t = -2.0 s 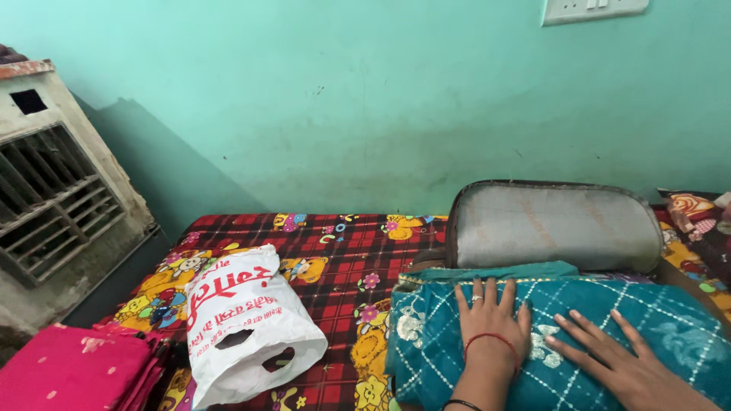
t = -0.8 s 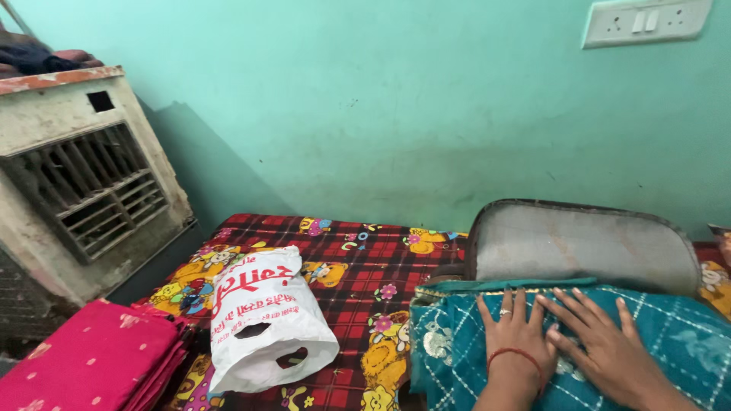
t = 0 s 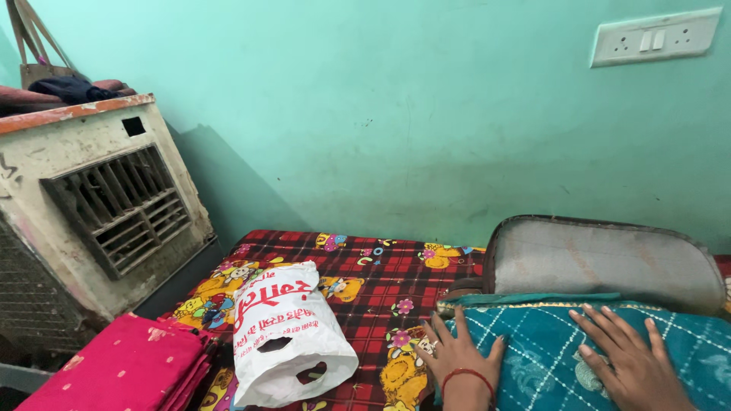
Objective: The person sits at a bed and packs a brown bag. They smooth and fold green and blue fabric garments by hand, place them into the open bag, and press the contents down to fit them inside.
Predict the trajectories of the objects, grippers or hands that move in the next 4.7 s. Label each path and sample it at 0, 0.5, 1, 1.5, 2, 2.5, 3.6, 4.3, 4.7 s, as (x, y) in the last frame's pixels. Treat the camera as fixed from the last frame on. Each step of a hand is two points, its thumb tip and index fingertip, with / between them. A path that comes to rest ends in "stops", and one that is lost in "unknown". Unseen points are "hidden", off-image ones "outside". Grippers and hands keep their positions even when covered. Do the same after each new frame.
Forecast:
teal patterned folded garment: (583, 360) (586, 355) (598, 347) (601, 349) (609, 350) (612, 352) (596, 345) (602, 335) (591, 338)
left hand: (501, 342)/(453, 308) (510, 329)/(480, 298) (537, 302)/(520, 273) (515, 317)/(481, 290) (511, 316)/(476, 291) (508, 322)/(481, 285) (498, 340)/(482, 320) (495, 382)/(493, 385) (494, 369)/(484, 369)
right hand: (586, 353)/(585, 315) (600, 348)/(601, 313) (623, 346)/(629, 315) (615, 345)/(613, 311) (554, 361)/(550, 319) (529, 384)/(526, 332) (538, 332)/(547, 327) (554, 353)/(557, 328) (546, 381)/(530, 366)

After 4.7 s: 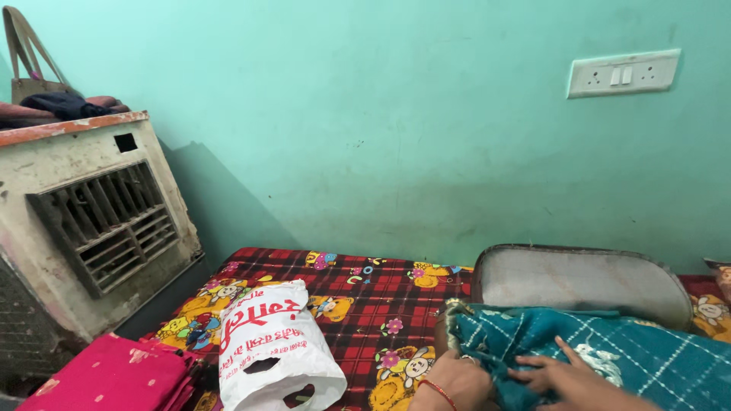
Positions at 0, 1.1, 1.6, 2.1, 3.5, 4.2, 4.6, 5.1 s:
teal patterned folded garment: (583, 363) (613, 385) (622, 386) (601, 383) (581, 383) (575, 376) (561, 369) (558, 372)
left hand: (486, 394)/(476, 394) (611, 373)/(579, 325) (619, 373)/(584, 325) (672, 377)/(649, 342) (680, 378)/(643, 341) (705, 398)/(681, 361) outside/(712, 363) outside/(693, 367)
right hand: (539, 407)/(523, 391) (640, 392)/(646, 346) (645, 391)/(648, 344) (645, 400)/(644, 354) (669, 402)/(703, 369) (704, 408)/(718, 384) (693, 382)/(669, 365) (702, 392)/outside

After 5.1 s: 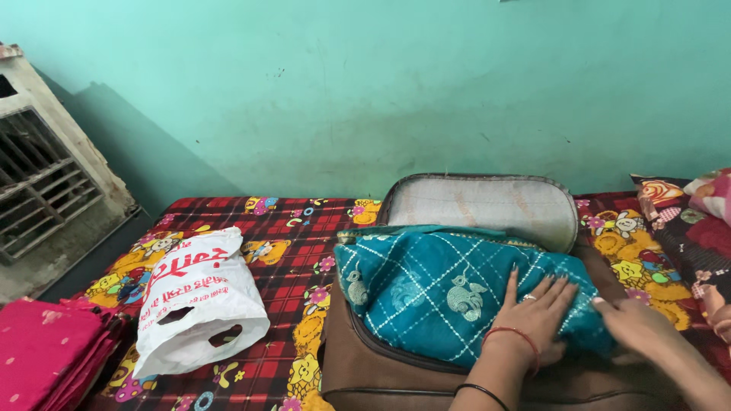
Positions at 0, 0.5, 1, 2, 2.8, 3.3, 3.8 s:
left hand: (561, 346)/(573, 284) (556, 330)/(573, 275) (555, 328)/(575, 275) (542, 284)/(544, 269) (463, 279)/(404, 254) (439, 280)/(404, 242) (439, 284)/(404, 250)
right hand: (597, 302)/(614, 319) (592, 335)/(596, 331) (585, 337)/(595, 333) (575, 282)/(580, 273) (515, 293)/(535, 264) (513, 288)/(533, 263) (517, 286)/(535, 262)

